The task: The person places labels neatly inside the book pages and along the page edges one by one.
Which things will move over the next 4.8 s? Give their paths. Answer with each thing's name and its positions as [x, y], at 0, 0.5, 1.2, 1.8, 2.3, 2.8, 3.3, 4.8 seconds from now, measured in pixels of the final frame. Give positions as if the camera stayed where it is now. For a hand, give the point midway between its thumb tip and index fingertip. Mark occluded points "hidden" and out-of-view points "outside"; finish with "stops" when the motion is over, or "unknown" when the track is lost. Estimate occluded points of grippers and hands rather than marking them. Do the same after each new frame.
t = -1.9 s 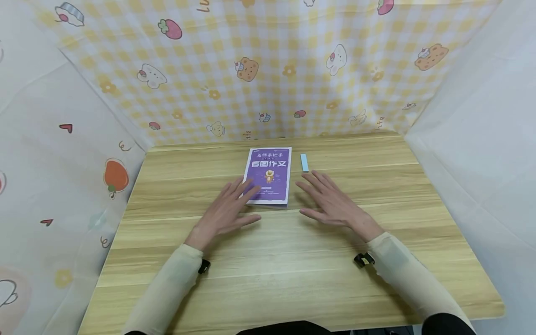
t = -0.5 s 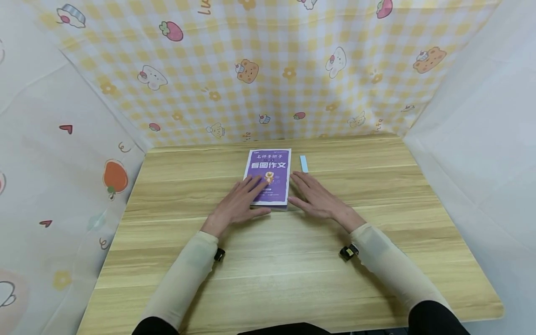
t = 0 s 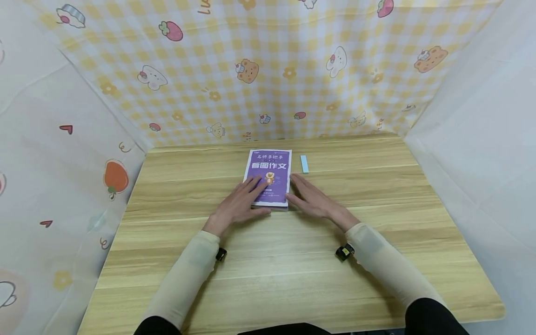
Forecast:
purple paperback book: [268, 179] [269, 179] [271, 181] [272, 180] [271, 179] [271, 181] [271, 180] [257, 178]
left hand: [265, 196] [265, 197] [268, 201] [270, 199] [277, 197] [271, 196] [262, 191] [230, 172]
right hand: [284, 184] [284, 182] [287, 183] [294, 180] [291, 176] [289, 175] [287, 181] [276, 200]

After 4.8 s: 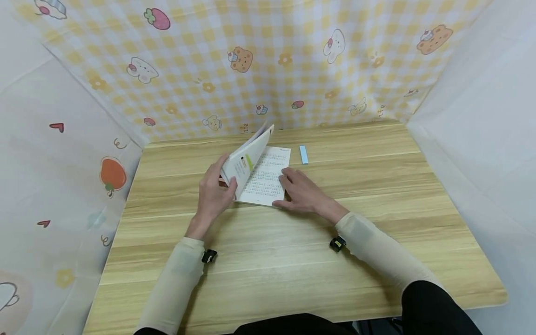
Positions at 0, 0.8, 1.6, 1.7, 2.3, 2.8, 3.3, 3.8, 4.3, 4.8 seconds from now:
purple paperback book: [254, 172] [249, 171] [247, 172] [247, 173] [252, 179] [260, 188] stops
left hand: [226, 167] [230, 176] [241, 174] [239, 174] [246, 185] [254, 196] [255, 189] [251, 190] stops
right hand: [274, 194] [272, 192] [271, 194] [271, 194] [282, 198] [293, 206] [295, 206] [296, 203] [295, 203] [292, 200]

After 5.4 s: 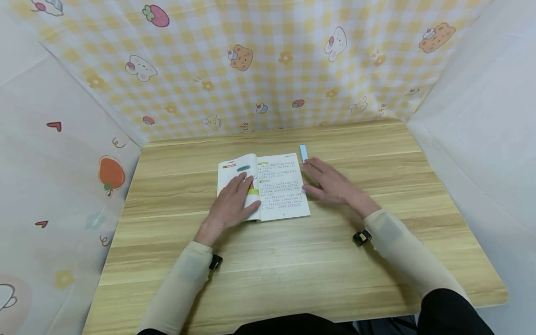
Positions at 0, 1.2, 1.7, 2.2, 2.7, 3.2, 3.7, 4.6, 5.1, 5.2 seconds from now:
light blue sticky label pad: [304, 153] [304, 154] [304, 153] [310, 156] [317, 161] [319, 164] stops
right hand: [301, 177] [300, 157] [299, 156] [305, 158] [312, 164] [315, 167] [315, 167] [317, 159] stops

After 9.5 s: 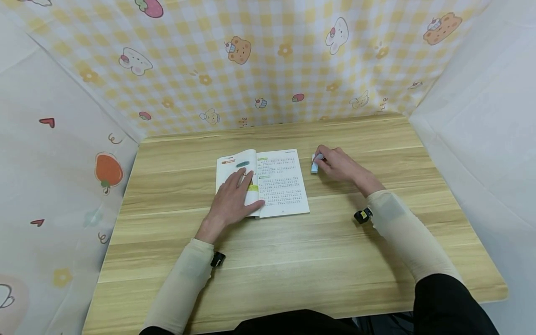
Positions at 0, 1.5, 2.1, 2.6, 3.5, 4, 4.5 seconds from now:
single light blue sticky label: [317, 159] [312, 159] [303, 160] stops
right hand: [313, 160] [308, 157] [298, 159] stops

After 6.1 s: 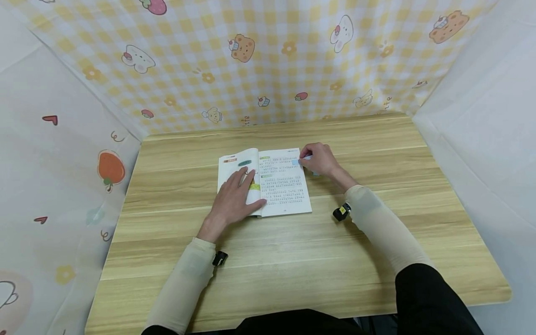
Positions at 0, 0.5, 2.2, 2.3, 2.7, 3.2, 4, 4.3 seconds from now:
light blue sticky label pad: [317, 173] hidden hidden hidden hidden hidden [327, 172] [328, 170]
right hand: [299, 159] [298, 160] [291, 172] [291, 172] [293, 171] [301, 168] [319, 171] [324, 169]

